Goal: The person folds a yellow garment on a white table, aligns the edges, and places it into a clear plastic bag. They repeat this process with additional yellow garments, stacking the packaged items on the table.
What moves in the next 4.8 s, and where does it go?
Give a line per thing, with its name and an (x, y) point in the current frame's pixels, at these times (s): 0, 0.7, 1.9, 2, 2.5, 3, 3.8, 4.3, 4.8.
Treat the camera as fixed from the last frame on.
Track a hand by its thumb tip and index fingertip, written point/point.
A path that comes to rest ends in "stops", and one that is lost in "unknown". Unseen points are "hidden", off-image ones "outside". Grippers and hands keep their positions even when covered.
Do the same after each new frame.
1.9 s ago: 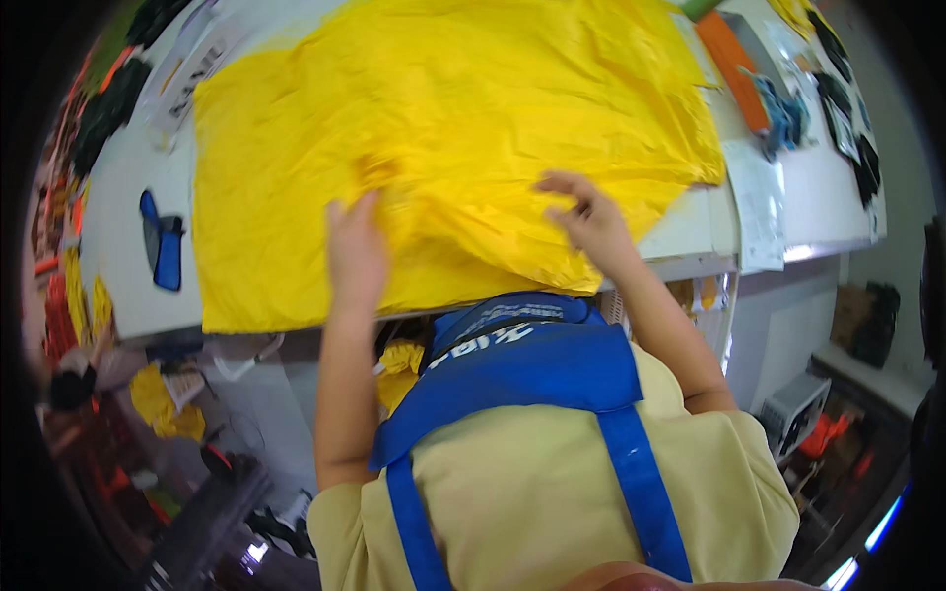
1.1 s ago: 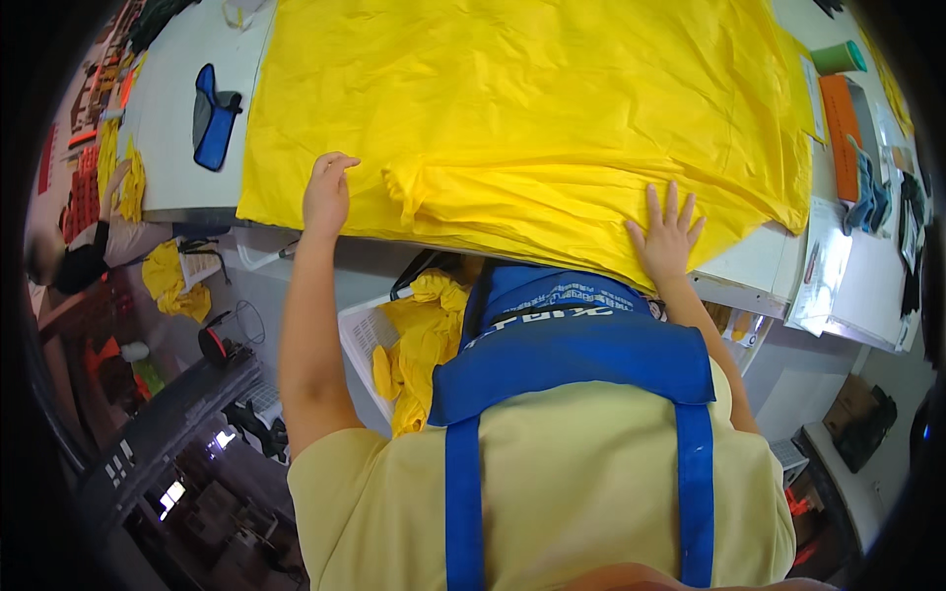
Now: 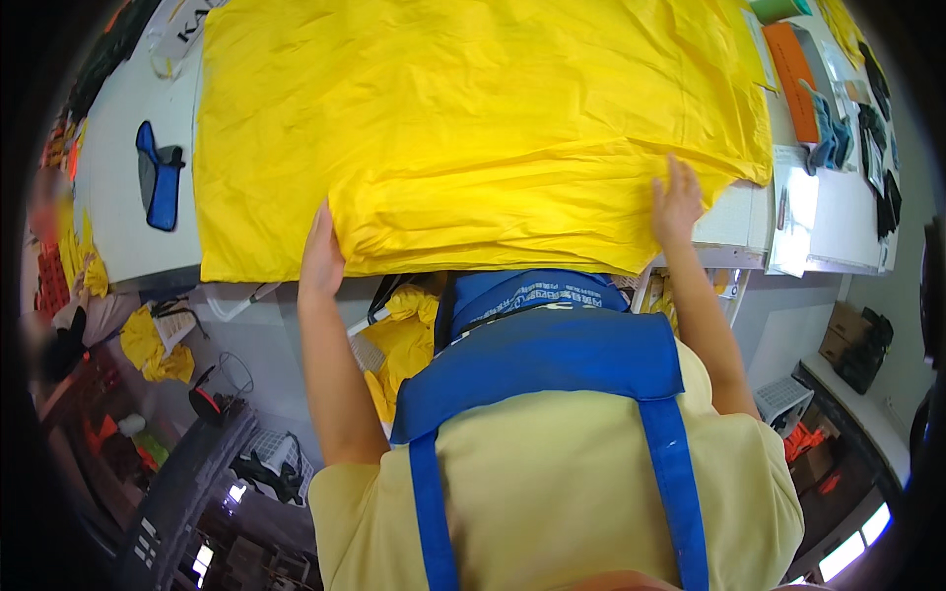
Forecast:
yellow raincoat: (488, 133) (468, 153) (454, 98) (479, 88) (529, 90) (557, 104) (463, 107) (401, 127) (419, 95)
left hand: (329, 206)/(348, 201) (340, 218)/(342, 220) (238, 141)/(233, 135) (379, 118)/(362, 86) (413, 154)/(398, 117) (399, 159)/(386, 123) (436, 182)/(416, 145) (210, 119)/(187, 125) (209, 92)/(197, 93)
right hand: (660, 182)/(675, 157) (677, 182)/(695, 161) (694, 109)/(706, 114) (669, 97)/(678, 94) (741, 183)/(742, 177) (759, 202)/(753, 197) (612, 135)/(615, 99) (632, 144)/(636, 112) (633, 148)/(638, 123)

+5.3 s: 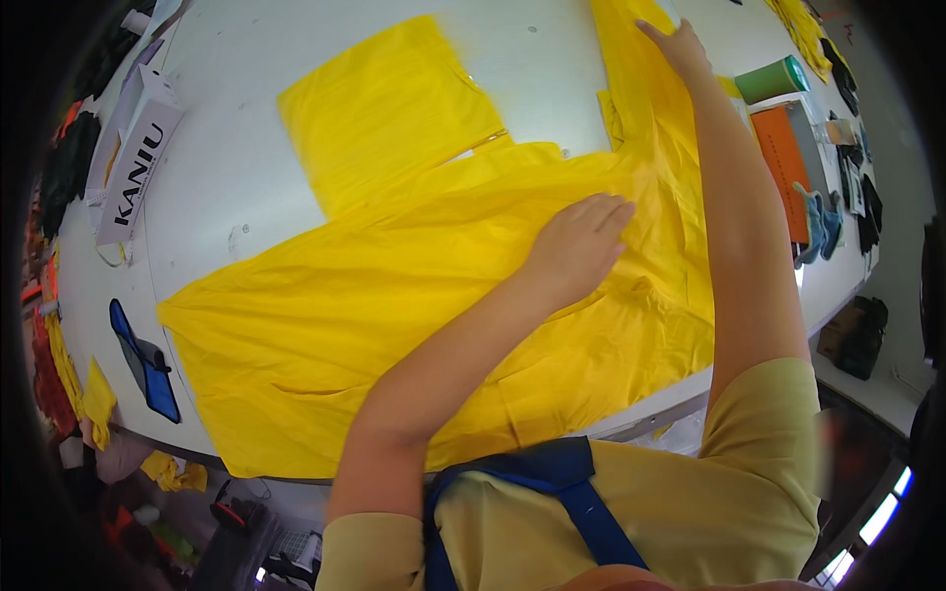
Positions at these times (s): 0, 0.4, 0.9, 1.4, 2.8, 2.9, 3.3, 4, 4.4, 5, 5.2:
yellow raincoat: (458, 303) (505, 282) (516, 294) (536, 310) (431, 406) (454, 412) (480, 448) (503, 451) (486, 367) (448, 326) (449, 328)
left hand: (611, 245)/(619, 206) (631, 235)/(638, 186) (583, 319)/(587, 282) (549, 191)/(531, 160) (468, 392)/(453, 353) (492, 408)/(478, 371) (508, 456)/(511, 446) (550, 485)/(566, 483) (368, 344)/(358, 329) (340, 326)/(333, 324) (347, 328)/(342, 328)
right hand: (646, 30)/(673, 28) (762, 30)/(731, 9) (704, 259)/(717, 211) (717, 256)/(717, 251) (552, 342)/(519, 321) (577, 357)/(544, 335) (581, 446)/(585, 399) (610, 423)/(635, 398) (548, 403)/(534, 370) (617, 156)/(615, 133) (604, 126)/(608, 121)

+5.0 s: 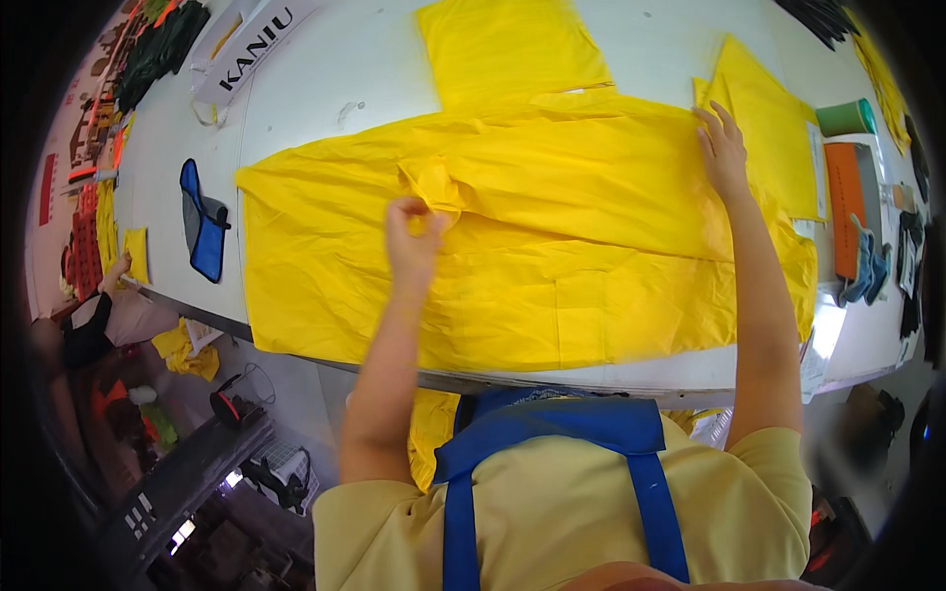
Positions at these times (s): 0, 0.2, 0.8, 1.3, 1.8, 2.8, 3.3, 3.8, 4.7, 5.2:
yellow raincoat: (525, 229) (523, 236) (520, 233) (519, 232) (521, 237) (586, 293) (521, 295) (449, 297) (419, 287) (454, 293)
left hand: (428, 198)/(420, 197) (432, 205)/(426, 206) (396, 123)/(398, 122) (421, 140)/(412, 123) (406, 134)/(405, 123) (463, 351)/(488, 322) (469, 346)/(500, 321) (312, 333)/(309, 310) (268, 314)/(269, 310) (433, 289)/(416, 249)
right hand: (701, 133)/(703, 114) (694, 108)/(698, 106) (694, 104)/(702, 109) (696, 106)/(702, 110) (715, 126)/(715, 113) (790, 244)/(786, 229) (735, 270)/(735, 226) (581, 318)/(575, 283) (585, 312)/(584, 277) (575, 319)/(574, 284)

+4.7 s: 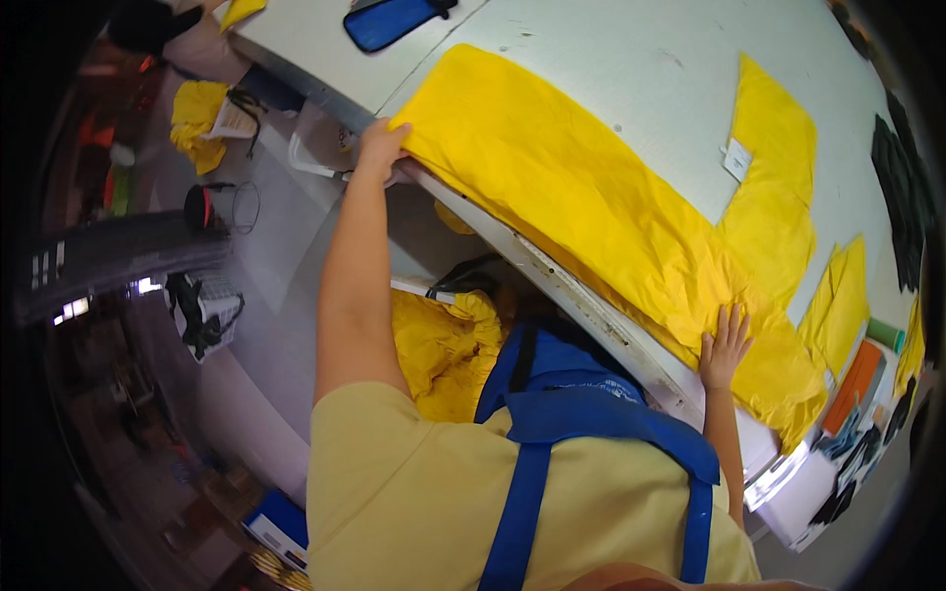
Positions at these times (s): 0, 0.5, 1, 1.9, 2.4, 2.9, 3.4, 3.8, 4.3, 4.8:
yellow raincoat: (621, 222) (637, 249) (643, 253) (686, 278) (804, 352) (772, 358) (757, 350) (755, 349) (738, 337) (763, 347)
left hand: (405, 126)/(399, 126) (642, 233)/(654, 193) (572, 162)/(573, 125) (508, 142)/(506, 101) (796, 404)/(816, 407) (710, 384)/(751, 369) (648, 343)/(681, 317) (702, 248)/(688, 242) (728, 327)/(751, 304) (779, 362)/(786, 361)
right hand: (703, 333)/(721, 307) (697, 333)/(715, 308) (773, 364)/(792, 369) (642, 325)/(689, 299) (655, 331)/(663, 300) (818, 412)/(817, 408) (830, 386)/(820, 381) (823, 381)/(818, 384) (820, 382)/(820, 384) (804, 406)/(804, 405)

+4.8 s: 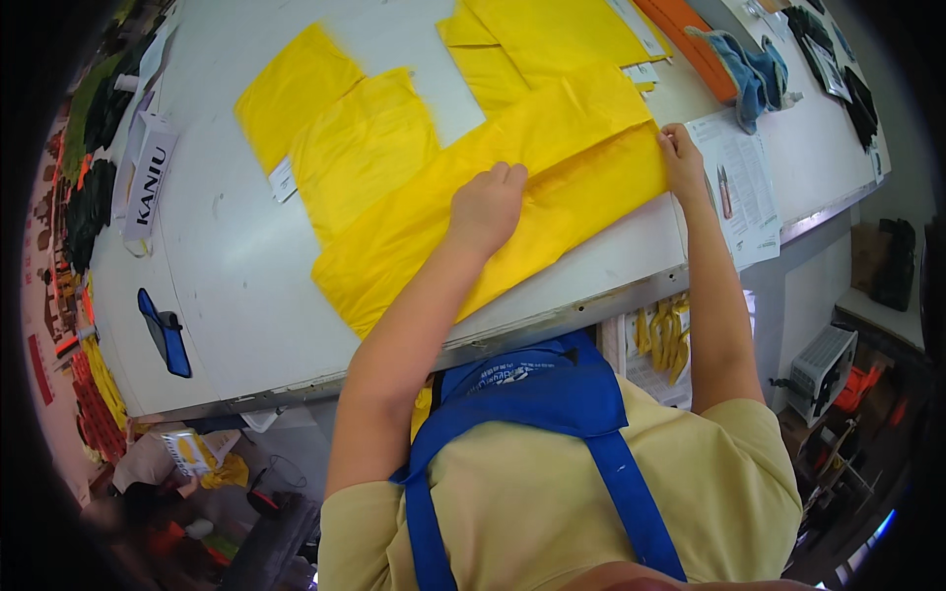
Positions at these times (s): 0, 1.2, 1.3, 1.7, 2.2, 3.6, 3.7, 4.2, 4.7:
yellow raincoat: (495, 199) (502, 213) (497, 214) (486, 228) (479, 237) (607, 154) (594, 173) (587, 173) (577, 177)
left hand: (508, 195)/(514, 180) (431, 288)/(401, 257) (432, 287)/(403, 256) (371, 281)/(348, 264) (339, 265)/(333, 273) (644, 161)/(613, 135) (579, 154)/(538, 119) (508, 205)/(515, 198) (503, 208)/(494, 197)
right hand: (659, 136)/(662, 133) (605, 135)/(611, 100) (607, 133)/(613, 99) (611, 133)/(615, 99) (612, 133)/(616, 99) (542, 175)/(520, 159) (549, 169)/(530, 153) (531, 172)/(520, 156) (663, 161)/(675, 150)

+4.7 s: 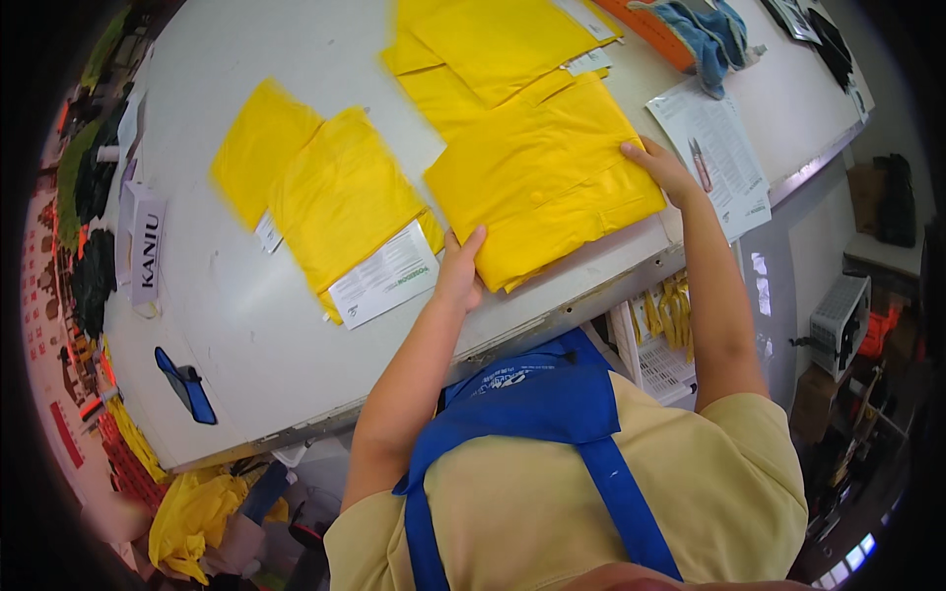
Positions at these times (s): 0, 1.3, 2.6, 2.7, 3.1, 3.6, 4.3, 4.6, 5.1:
yellow raincoat: (544, 180) (529, 244) (449, 206) (450, 207) (450, 200) (404, 196) (409, 187) (413, 186) (420, 311)
yellow fabric pouch: (350, 207) (350, 207) (350, 207) (339, 213) (330, 224) (321, 216) (319, 204) (322, 204) (315, 222)
white printed leaflet: (384, 275) (384, 275) (401, 262) (402, 268) (384, 254) (376, 258) (366, 247) (371, 237) (375, 245)
left hand: (475, 225)/(468, 215) (526, 288)/(515, 267) (412, 287)/(390, 259) (413, 292)/(387, 266) (396, 281)/(367, 258) (383, 272)/(364, 252) (373, 260)/(349, 236) (349, 253)/(324, 234) (315, 280)/(308, 262)
right hand: (628, 147)/(641, 132) (572, 239)/(553, 198) (472, 236)/(484, 182) (474, 236)/(486, 185) (457, 222)/(453, 175) (420, 212)/(406, 193) (436, 199)/(412, 217) (437, 201)/(416, 211) (475, 304)/(430, 264)

